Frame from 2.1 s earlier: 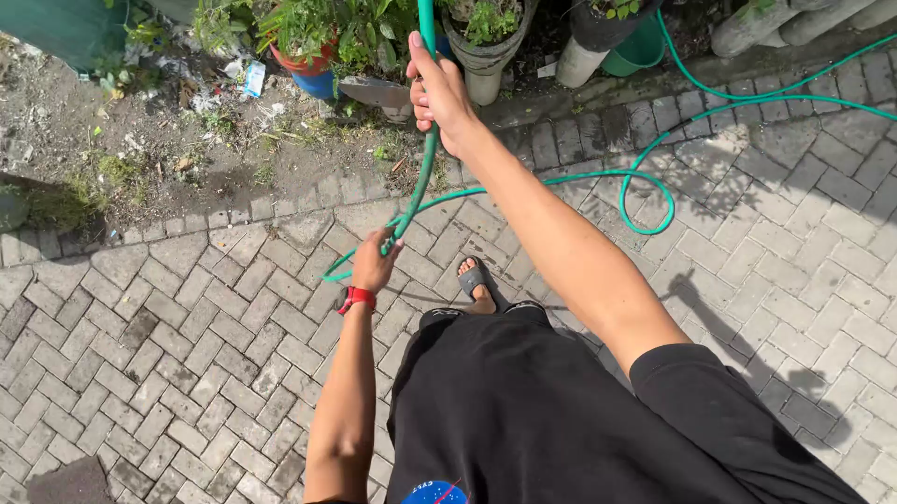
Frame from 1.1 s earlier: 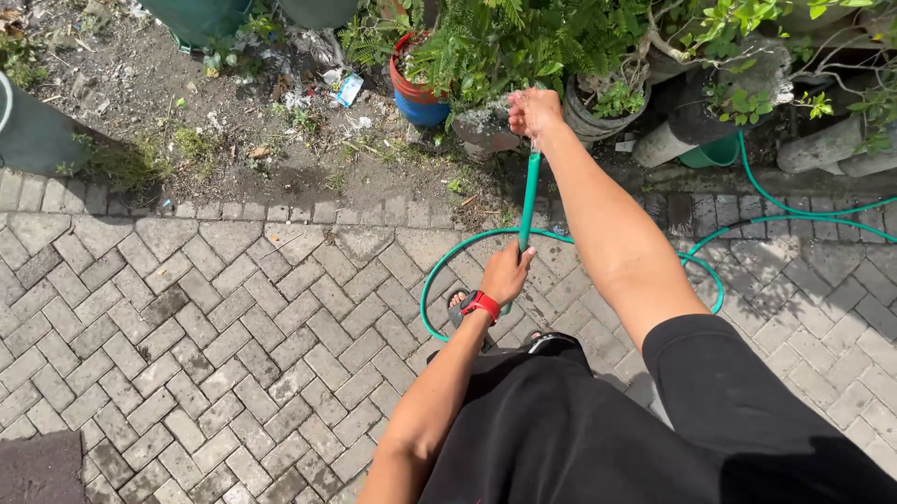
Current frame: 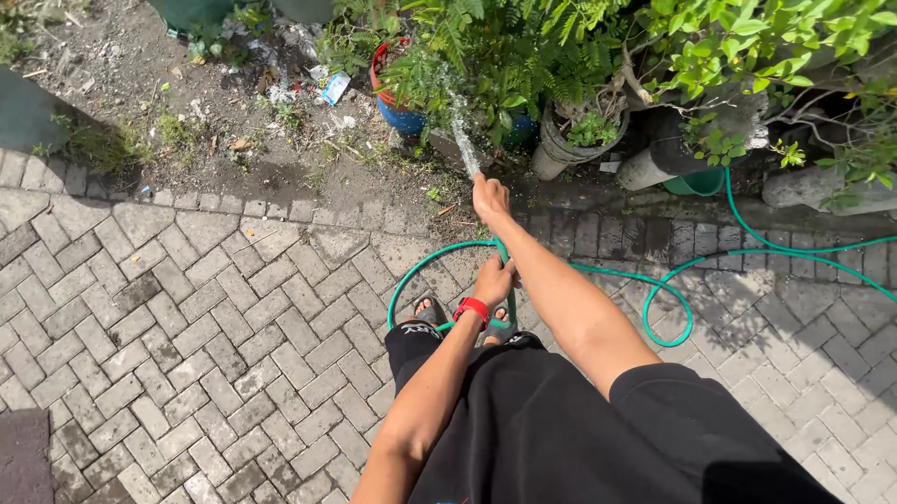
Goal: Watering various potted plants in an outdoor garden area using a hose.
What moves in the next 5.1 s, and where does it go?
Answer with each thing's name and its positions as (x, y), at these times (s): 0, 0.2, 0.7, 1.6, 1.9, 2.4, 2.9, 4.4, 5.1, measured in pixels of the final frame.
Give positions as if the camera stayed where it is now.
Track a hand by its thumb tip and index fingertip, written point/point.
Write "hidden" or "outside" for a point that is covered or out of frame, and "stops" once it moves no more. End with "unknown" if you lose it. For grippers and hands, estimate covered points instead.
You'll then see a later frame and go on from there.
green garden hose: (500, 248) (495, 245) (480, 227) (502, 215) (510, 218) (528, 241) (511, 206) (467, 222) (533, 218)
left hand: (514, 261)/(512, 270) (523, 263)/(530, 256) (487, 123)/(494, 116) (416, 187)/(417, 187) (373, 283)/(377, 282) (519, 223)/(514, 221) (519, 209)/(516, 218) (520, 197)/(509, 200) (544, 219)/(535, 220)
right hand: (480, 171)/(480, 195) (500, 176)/(504, 183) (511, 144)/(503, 171) (529, 142)/(529, 164) (539, 151)/(535, 170) (534, 158)/(530, 178) (500, 152)/(487, 171) (495, 139)/(496, 162) (520, 146)/(522, 171)

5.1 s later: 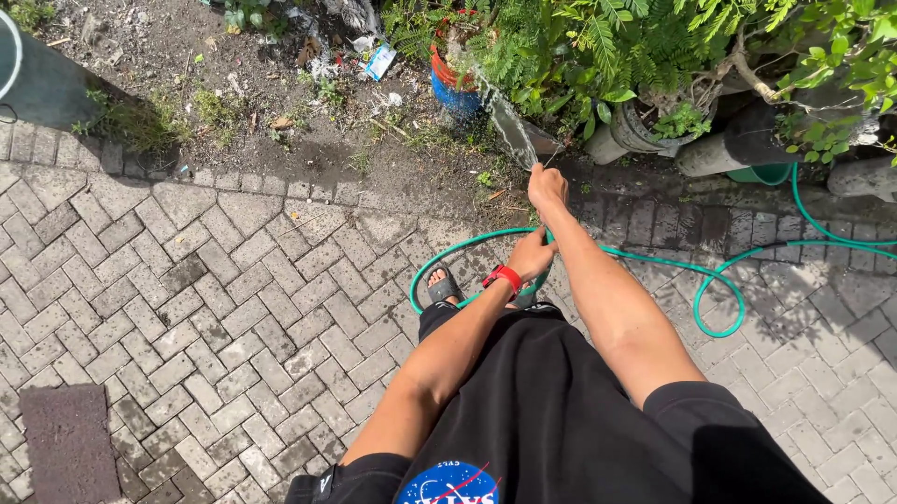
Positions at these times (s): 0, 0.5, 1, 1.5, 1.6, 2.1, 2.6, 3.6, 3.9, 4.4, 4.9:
green garden hose: (548, 237) (558, 245) (574, 254) (562, 255) (560, 259) (544, 285) (523, 301) (489, 317) (475, 318) (464, 314) (470, 312)
left hand: (561, 240)/(550, 238) (562, 248)/(554, 236) (562, 250)/(555, 241) (559, 251)/(550, 233) (559, 252)/(549, 233) (551, 295)/(546, 268) (529, 313)/(532, 289) (477, 331)/(482, 302) (448, 310)/(457, 286) (427, 297)/(436, 286) (451, 290)/(457, 279)
right hand: (538, 162)/(538, 187) (562, 160)/(561, 179) (585, 168)/(584, 185) (574, 169)/(572, 185) (570, 172)/(571, 187) (566, 203)/(561, 221) (551, 227)/(551, 241) (525, 244)/(520, 259) (516, 233)/(515, 247) (517, 243)/(511, 257) (519, 236)/(514, 247)

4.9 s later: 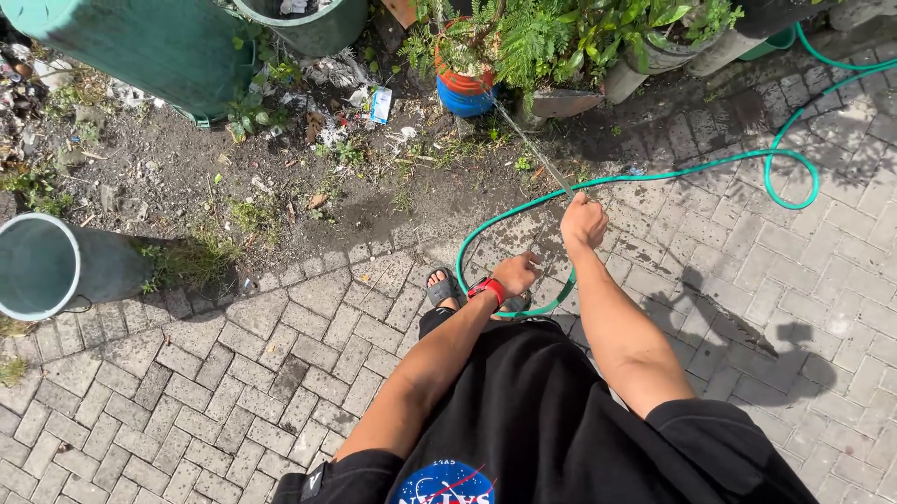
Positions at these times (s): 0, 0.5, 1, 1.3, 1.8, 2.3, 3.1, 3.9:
green garden hose: (569, 284) (570, 276) (574, 274) (578, 269) stops
right hand: (585, 194)/(581, 207) (587, 187)/(580, 203) (588, 184)/(583, 201) (594, 183)/(584, 204) (593, 185)/(589, 203) (579, 175)/(579, 199) stops

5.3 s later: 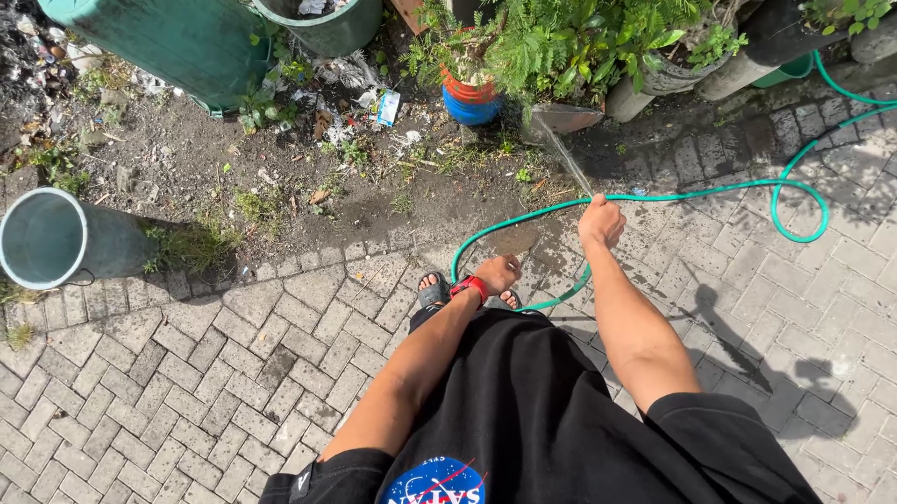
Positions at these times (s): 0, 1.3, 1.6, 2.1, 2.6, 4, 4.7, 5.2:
green garden hose: (583, 280) (580, 288) (584, 291) (589, 287) (577, 275) (585, 236) (540, 269) (530, 260)
left hand: (519, 273)/(517, 267) (520, 271)/(518, 263) (523, 274)/(521, 264) (517, 277)/(515, 267) (521, 263)/(519, 253) (539, 222)/(540, 210) (530, 252)/(530, 243) (525, 254)/(526, 252)
right hand: (603, 195)/(595, 210) (612, 215)/(604, 230) (605, 211)/(600, 224) (634, 216)/(620, 228) (625, 201)/(608, 215) (648, 146)/(627, 162) (549, 172)/(547, 191) (540, 171)/(539, 194)

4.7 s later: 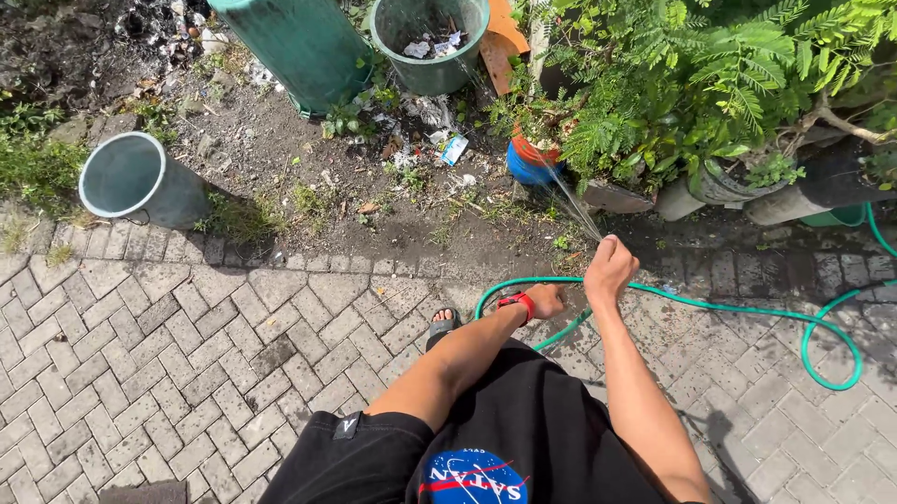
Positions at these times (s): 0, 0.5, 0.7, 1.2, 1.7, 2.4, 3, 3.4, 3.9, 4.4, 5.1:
green garden hose: (577, 322) (573, 308) (572, 289) (575, 287) (603, 318) (603, 318) (611, 320) (605, 339) (604, 350) (594, 360) (615, 381)
left hand: (564, 311)/(566, 303) (558, 312)/(559, 311) (564, 319)/(565, 316) (561, 317)/(561, 312) (581, 310)/(584, 296) (582, 310)/(585, 296) (575, 318)/(580, 305) (567, 318)/(574, 308) (557, 340)/(564, 330) (549, 353)/(555, 342) (570, 394)/(571, 354)
right hand: (611, 236)/(603, 252) (605, 230)/(598, 251) (612, 222)/(598, 241) (620, 214)/(608, 233) (684, 255)/(658, 265) (675, 250)/(652, 265) (690, 251)/(671, 267) (694, 301)/(667, 302) (721, 341)/(689, 339) (711, 340)/(683, 337) (761, 399)/(715, 385)

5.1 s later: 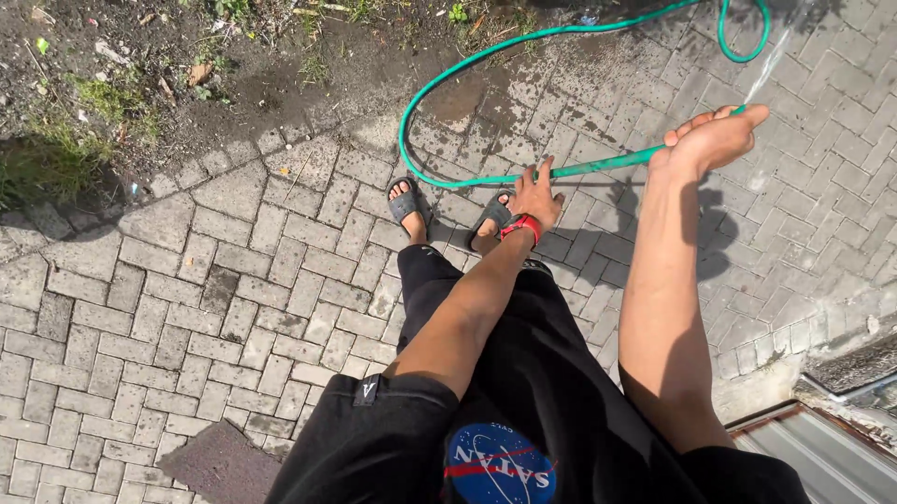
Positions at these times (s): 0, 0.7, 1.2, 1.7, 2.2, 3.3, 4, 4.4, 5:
green garden hose: (610, 164) (596, 154) (595, 142) (565, 137) (613, 120) (614, 101) (598, 142) (582, 170) (572, 184)
left hand: (564, 196)/(548, 158) (469, 215)/(461, 201) (353, 188)/(343, 184) (402, 142)/(392, 132) (420, 154)/(405, 140) (435, 158)/(419, 151) (422, 164)/(409, 151) (406, 164)/(391, 153) (402, 171)/(391, 159)
right hand: (773, 112)/(723, 120) (738, 72)/(710, 86) (783, 39)/(754, 54) outside outside outside outside (773, 31)/(741, 56) (726, 43)/(704, 65)

